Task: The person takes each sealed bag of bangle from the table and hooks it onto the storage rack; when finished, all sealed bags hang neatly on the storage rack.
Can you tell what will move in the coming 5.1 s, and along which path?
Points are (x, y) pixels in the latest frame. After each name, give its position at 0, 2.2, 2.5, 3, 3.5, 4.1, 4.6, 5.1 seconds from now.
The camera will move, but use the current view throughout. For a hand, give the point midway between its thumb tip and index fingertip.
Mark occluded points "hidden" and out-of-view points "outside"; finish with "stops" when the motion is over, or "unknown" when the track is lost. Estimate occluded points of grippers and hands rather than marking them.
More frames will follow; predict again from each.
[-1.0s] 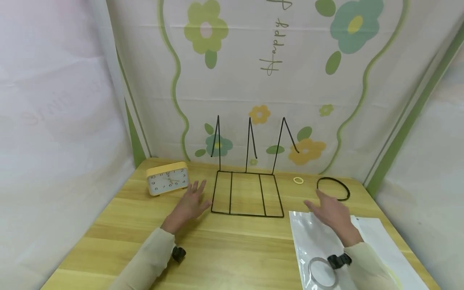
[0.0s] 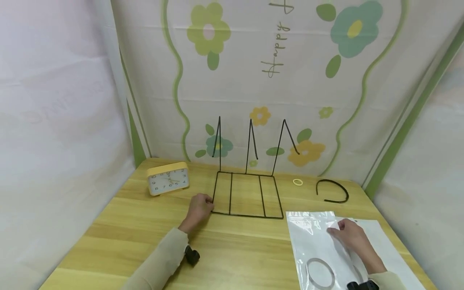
clear bag with pinkish-brown bangle: (318, 254) (220, 183) (222, 172) (221, 156) (219, 149) stops
right hand: (335, 231) (238, 159) (238, 151) (241, 145) (237, 139) (252, 144) (292, 187) (354, 234)

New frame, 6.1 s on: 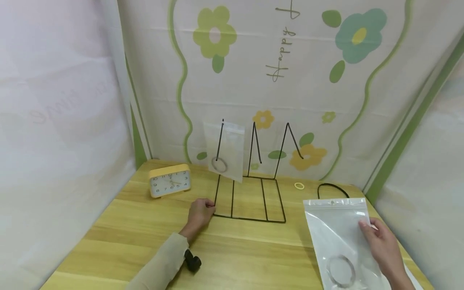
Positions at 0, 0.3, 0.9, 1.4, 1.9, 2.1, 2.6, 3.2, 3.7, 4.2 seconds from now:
clear bag with grey-brown bangle: (341, 247) (322, 228) (288, 203) (268, 195) (262, 192) (262, 186) (259, 172) (256, 160) (256, 156) (255, 154)
right hand: (363, 225) (344, 211) (312, 190) (290, 179) (284, 174) (284, 168) (280, 154) (275, 146) (275, 141) (275, 141)

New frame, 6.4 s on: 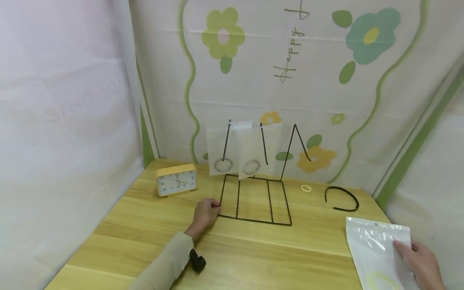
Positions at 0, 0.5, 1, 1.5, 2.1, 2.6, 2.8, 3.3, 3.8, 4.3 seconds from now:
clear bag with yellow bangle: (382, 259) (353, 238) (330, 222) (313, 206) (302, 194) (299, 181) (298, 177) (295, 168) (294, 163) (291, 157)
right hand: (406, 247) (381, 217) (361, 202) (348, 188) (335, 171) (331, 165) (328, 159) (324, 151) (321, 144) (318, 139)

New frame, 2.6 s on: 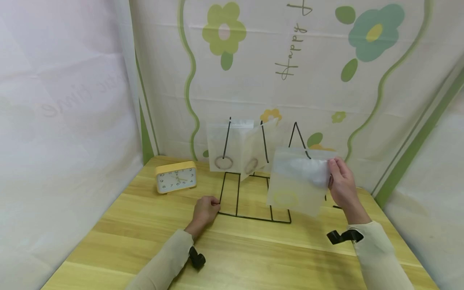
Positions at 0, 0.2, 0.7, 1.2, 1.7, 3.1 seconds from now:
clear bag with yellow bangle: (300, 180) (299, 177) (296, 168) (295, 162) (292, 155) (292, 152)
right hand: (332, 164) (329, 158) (325, 150) (322, 143) (319, 138) (317, 138)

